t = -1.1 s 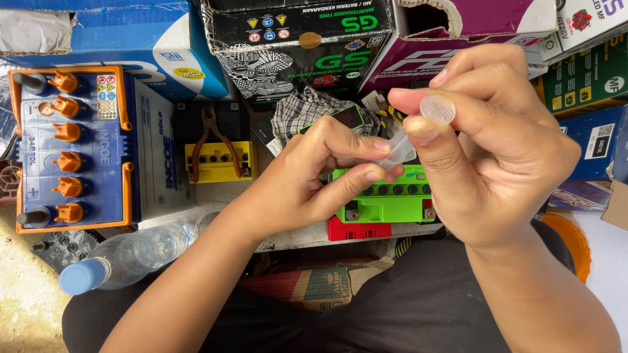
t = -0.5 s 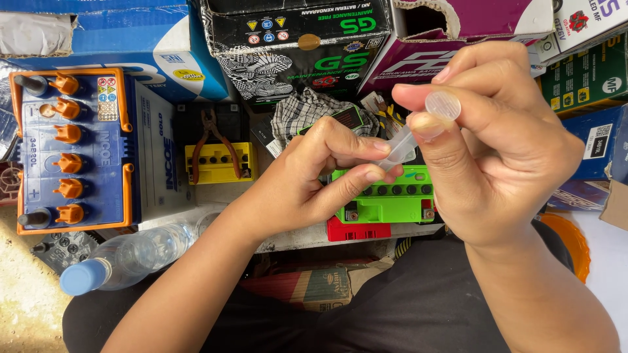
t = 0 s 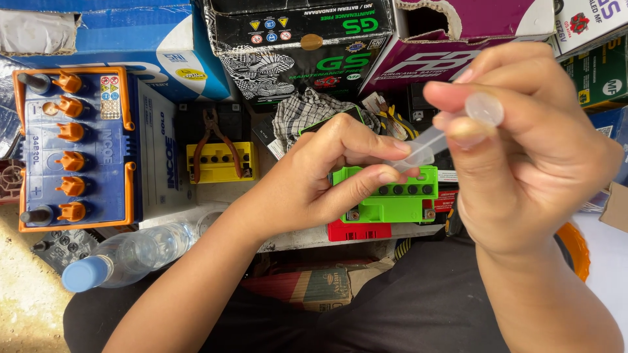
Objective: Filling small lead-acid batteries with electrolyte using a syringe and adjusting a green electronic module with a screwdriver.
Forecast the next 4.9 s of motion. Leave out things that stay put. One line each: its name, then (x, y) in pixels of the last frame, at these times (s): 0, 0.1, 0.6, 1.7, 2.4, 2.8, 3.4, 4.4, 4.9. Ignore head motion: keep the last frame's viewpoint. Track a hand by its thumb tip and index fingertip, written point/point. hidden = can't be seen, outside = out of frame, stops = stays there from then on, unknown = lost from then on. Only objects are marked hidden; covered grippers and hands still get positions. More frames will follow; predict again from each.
clear plastic syringe with needle: (434, 139) (449, 146) (481, 174) (326, 256) (261, 287) (252, 283) (246, 281) (248, 280) (254, 279)
left hand: (387, 178)/(389, 152) (393, 182)/(398, 154) (418, 201)/(421, 125) (290, 294)/(282, 283) (237, 275)/(261, 266) (229, 269)/(254, 265) (225, 267)/(254, 263) (226, 268)/(253, 266) (231, 267)/(255, 270)
right hand: (443, 119)/(437, 98) (470, 128)/(459, 103) (441, 214)/(464, 125) (314, 278)/(321, 251) outside/(251, 278) (269, 338)/(255, 274) (258, 325)/(245, 275) (267, 321)/(253, 275) (274, 313)/(260, 273)

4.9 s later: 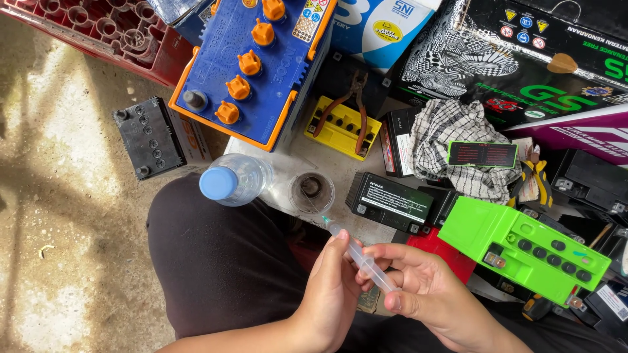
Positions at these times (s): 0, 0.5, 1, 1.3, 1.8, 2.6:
clear plastic syringe with needle: (361, 259) (357, 257) (355, 257) (354, 256) (354, 254) (349, 246)
right hand: (385, 304)/(365, 255) (374, 310)/(361, 260) (373, 313)/(359, 263) (373, 311)/(360, 263) (373, 306)/(361, 265) (364, 290)/(359, 260)

